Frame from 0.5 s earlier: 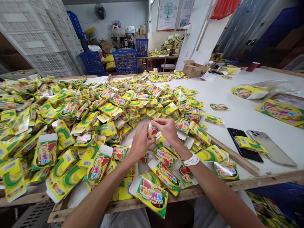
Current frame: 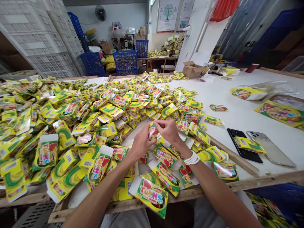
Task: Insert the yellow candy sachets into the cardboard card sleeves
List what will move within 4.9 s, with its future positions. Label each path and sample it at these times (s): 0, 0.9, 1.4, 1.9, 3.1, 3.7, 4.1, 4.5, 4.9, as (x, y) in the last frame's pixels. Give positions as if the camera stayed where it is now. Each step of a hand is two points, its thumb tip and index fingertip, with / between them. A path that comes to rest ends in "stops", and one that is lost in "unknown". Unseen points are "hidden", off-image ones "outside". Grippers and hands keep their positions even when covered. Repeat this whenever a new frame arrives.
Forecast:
yellow-green Twins candy sleeve: (153, 132) (152, 132) (153, 131) (155, 131) (146, 130) (148, 130) (147, 132) (151, 130) (254, 70)
left hand: (154, 138)/(154, 122) (151, 140)/(153, 125) (152, 139)/(154, 123) (152, 140)/(154, 123) (147, 135)/(146, 121) (148, 136)/(148, 122) (147, 136)/(147, 124) (154, 134)/(151, 119) (143, 124)/(141, 116)
right hand: (152, 122)/(150, 127) (153, 126)/(149, 125) (154, 124)/(151, 124) (155, 122)/(153, 121) (151, 129)/(142, 119) (153, 126)/(147, 121) (152, 130)/(148, 127) (148, 128)/(154, 133) (198, 101)/(189, 94)

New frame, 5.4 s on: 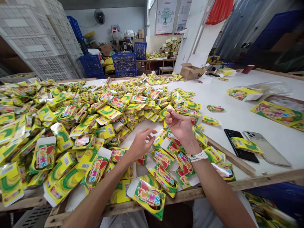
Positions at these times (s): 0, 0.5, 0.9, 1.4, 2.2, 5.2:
yellow-green Twins candy sleeve: (162, 158) (163, 155) (146, 124) (146, 126) (149, 132) (145, 133)
left hand: (155, 137)/(158, 135) (160, 156)/(161, 151) (150, 127)/(142, 119) (149, 126)/(143, 121) (156, 140)/(150, 123) (148, 139)/(144, 127)
right hand: (170, 112)/(166, 111) (157, 120)/(157, 119) (151, 122)/(150, 113) (150, 123)/(148, 117) (152, 120)/(153, 125) (145, 129)/(140, 126)

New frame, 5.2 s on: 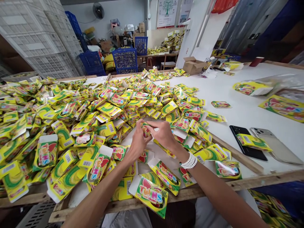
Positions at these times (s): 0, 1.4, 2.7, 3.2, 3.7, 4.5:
yellow-green Twins candy sleeve: (142, 156) (141, 155) (147, 127) (149, 130) (153, 133) (151, 133)
left hand: (150, 136)/(146, 124) (135, 125)/(134, 120) (151, 124)/(142, 117) (153, 125)/(147, 121) (157, 130)/(151, 125) (156, 127)/(150, 123)
right hand: (147, 126)/(142, 123) (142, 163)/(141, 154) (152, 122)/(152, 113) (150, 125)/(150, 121) (156, 115)/(155, 116) (152, 123)/(151, 122)

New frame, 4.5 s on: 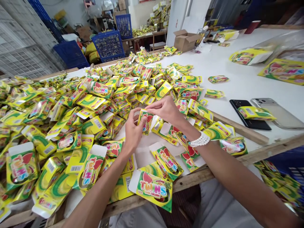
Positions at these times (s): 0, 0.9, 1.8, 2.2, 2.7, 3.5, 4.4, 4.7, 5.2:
yellow-green Twins candy sleeve: (168, 162) (168, 162) (168, 162) (148, 124) (146, 114) (146, 115) (146, 118) (145, 120) (140, 119)
left hand: (149, 115)/(143, 111) (138, 108)/(140, 107) (161, 148)/(157, 134) (140, 112)/(131, 110) (151, 115)/(139, 107) (149, 116)/(141, 104) (143, 120)/(137, 112) (143, 120)/(137, 114) (137, 121)/(133, 114)
right hand: (145, 110)/(144, 109) (140, 116)/(142, 112) (148, 109)/(147, 106) (141, 115)/(141, 107) (144, 105)/(150, 101) (145, 106)/(145, 105) (144, 107)/(144, 107) (144, 109)/(143, 108) (143, 114)/(137, 109)

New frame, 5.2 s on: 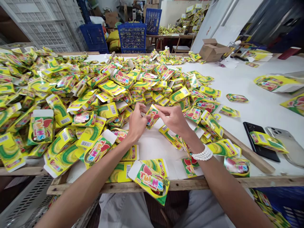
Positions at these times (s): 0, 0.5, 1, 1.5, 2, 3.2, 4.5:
yellow-green Twins candy sleeve: (152, 181) (152, 181) (152, 181) (152, 181) (152, 181) (158, 122) (156, 116)
left hand: (148, 117)/(146, 109) (152, 116)/(154, 110) (148, 115)/(152, 110) (153, 112)/(155, 110) (144, 109)/(146, 106) (161, 114)/(156, 106) (164, 114)/(156, 107)
right hand: (156, 112)/(151, 106) (158, 108)/(158, 106) (155, 113)/(152, 108) (154, 113)/(152, 109) unknown

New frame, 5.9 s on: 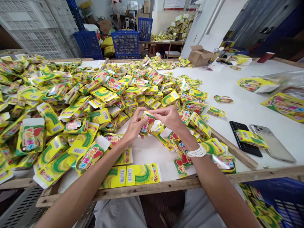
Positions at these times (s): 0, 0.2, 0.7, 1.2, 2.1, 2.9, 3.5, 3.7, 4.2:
yellow-green Twins candy sleeve: (162, 136) (162, 136) (162, 136) (162, 136) (162, 136) (164, 139) (151, 128) (143, 109) (147, 114)
right hand: (149, 114)/(147, 112) (148, 112)/(148, 112) (148, 113)/(148, 112) (145, 114)/(147, 114) (144, 119)/(144, 113) (177, 104)/(161, 98) (161, 105)/(163, 105) (157, 107)/(159, 105) (149, 113)/(151, 102)

